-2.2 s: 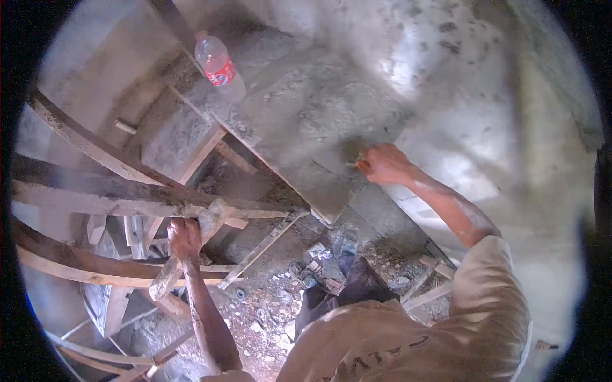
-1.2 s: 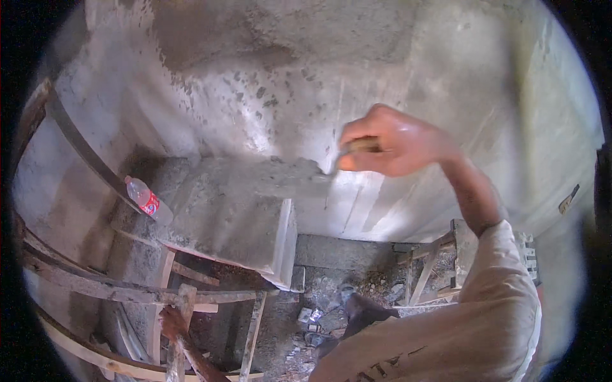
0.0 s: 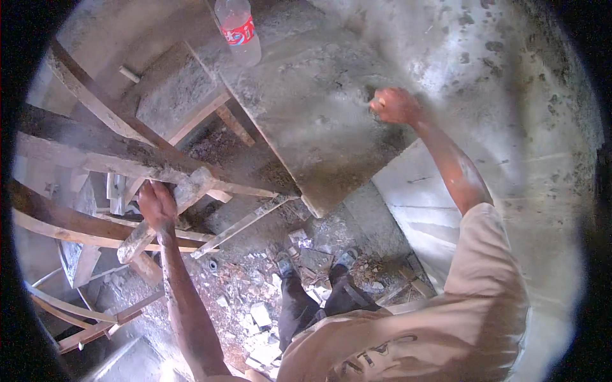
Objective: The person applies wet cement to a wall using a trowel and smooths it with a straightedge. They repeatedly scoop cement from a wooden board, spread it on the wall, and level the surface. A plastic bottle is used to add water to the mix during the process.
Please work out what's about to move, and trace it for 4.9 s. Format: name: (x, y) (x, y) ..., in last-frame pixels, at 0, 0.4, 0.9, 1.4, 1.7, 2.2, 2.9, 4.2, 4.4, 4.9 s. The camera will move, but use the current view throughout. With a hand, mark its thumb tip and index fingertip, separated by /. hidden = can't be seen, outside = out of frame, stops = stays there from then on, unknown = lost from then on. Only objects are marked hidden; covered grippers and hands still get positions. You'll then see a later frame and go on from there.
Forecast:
steel trowel with wooden handle: (361, 105) (369, 82) (568, 225) (510, 185) (348, 128) (341, 61) hidden (316, 61) (340, 59) (572, 290)
left hand: (158, 181)/(153, 178) (157, 181)/(155, 186) (161, 168)/(159, 177) (173, 167)/(167, 171) (157, 180)/(155, 186) (167, 175)/(164, 181) (166, 165)/(169, 177) (161, 183)/(161, 191) (165, 172)/(166, 179) (178, 157)/(173, 164)
right hand: (374, 104)/(379, 103) (388, 96)/(398, 99) (589, 260)/(574, 233) (518, 201)/(517, 189) (363, 136)/(370, 135) (357, 74)/(368, 76) unknown

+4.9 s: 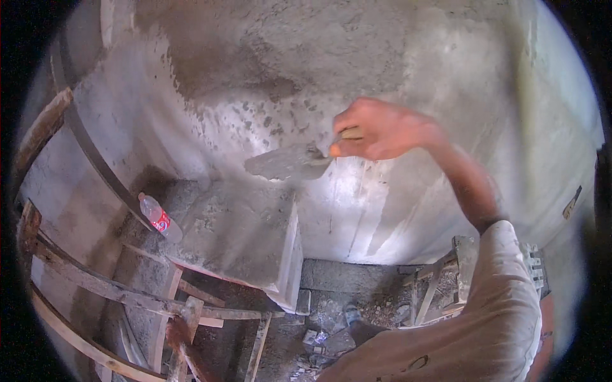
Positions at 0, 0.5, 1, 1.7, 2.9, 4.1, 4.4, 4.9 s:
steel trowel with wooden handle: (306, 160) (404, 25) (312, 213) (233, 199) (331, 185) (218, 205) (205, 206) (212, 231)
right hand: (339, 151)/(350, 145) (422, 33)/(414, 36) (323, 202)/(326, 199) (241, 198)/(247, 195) (343, 192)/(337, 200) (222, 202)/(228, 198) (206, 202)/(213, 200) (213, 233)/(221, 228)

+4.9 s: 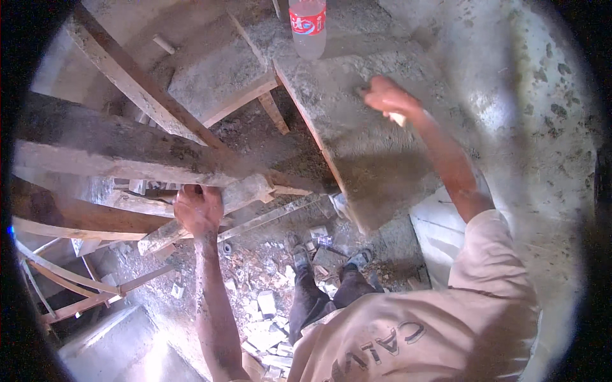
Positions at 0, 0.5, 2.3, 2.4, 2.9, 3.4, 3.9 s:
steel trowel with wooden handle: (361, 87) (360, 72) (579, 258) hidden (558, 265) (457, 191) (447, 105)
left hand: (209, 180)/(200, 183) (212, 178)/(204, 185) (215, 154)/(204, 156) (224, 144)/(212, 146) (217, 143)/(207, 147) (203, 158)/(196, 159) (194, 171)/(185, 167)
right hand: (363, 92)/(375, 95) (370, 74)/(363, 78) (581, 285)/(578, 275) unknown

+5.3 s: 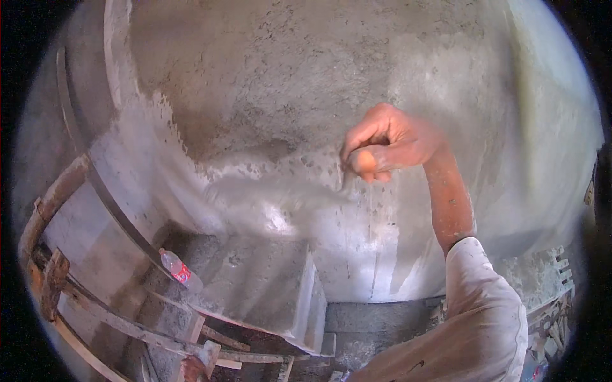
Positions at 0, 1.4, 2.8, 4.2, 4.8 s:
steel trowel with wooden handle: (316, 196) (243, 264) (317, 149) (236, 292) (236, 292)
left hand: (189, 354)/(187, 361) (192, 372)/(192, 381) (204, 356)/(204, 362) (312, 239)/(308, 237) (256, 149)/(250, 146)
right hand: (356, 162)/(354, 171) (248, 267)/(253, 265) (335, 146)/(338, 150) (391, 321)/(389, 320) (414, 345)/(417, 341)

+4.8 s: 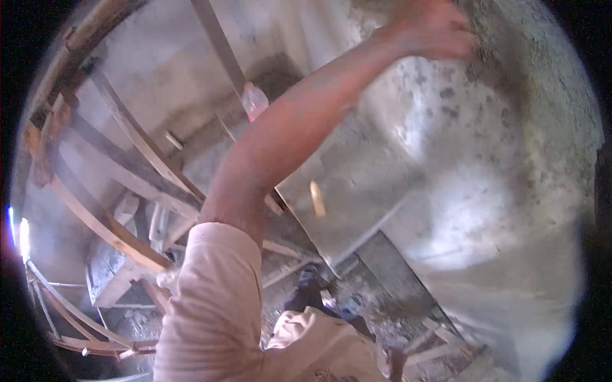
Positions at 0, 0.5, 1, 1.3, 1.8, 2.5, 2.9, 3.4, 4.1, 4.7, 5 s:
long metal straightedge: (208, 21) (193, 6) (178, 4) outside outside (406, 91) (525, 226) (498, 210) (465, 182) (487, 117) (473, 121)
left hand: (458, 41)/(446, 30) (217, 24)/(197, 21) (190, 27)/(189, 36) (214, 15)/(213, 21) (253, 29)/(245, 32) (310, 78)/(311, 79) (399, 99)/(406, 101) (411, 88)/(396, 101) (401, 110)/(388, 117) (356, 13)/(355, 27) (360, 18)/(353, 33)
right hand: (394, 339)/(398, 337) (383, 288)/(384, 290) (411, 294)/(412, 300) (315, 24)/(338, 7) unknown

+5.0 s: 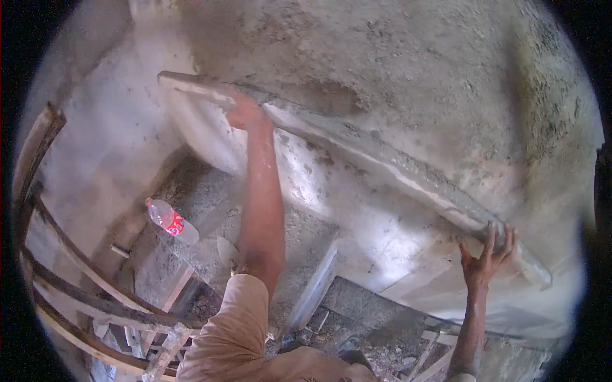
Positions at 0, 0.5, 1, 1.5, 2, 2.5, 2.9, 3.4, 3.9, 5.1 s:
long metal straightedge: (373, 153) (400, 165) (432, 135) (463, 91) (404, 40) (433, 73) (470, 40) hidden outside hidden
left hand: (237, 89)/(239, 105) (284, 118)/(284, 129) (246, 81)/(245, 99) (219, 55)/(230, 54) (217, 27)/(223, 37) (231, 33)/(231, 46) (225, 15)/(224, 24) outside outside outside
right hand: (473, 237)/(498, 225) (531, 263)/(542, 247) (546, 223)/(564, 206) (560, 170)/(577, 139) (568, 168)/(584, 146) (570, 186)/(588, 165) unknown

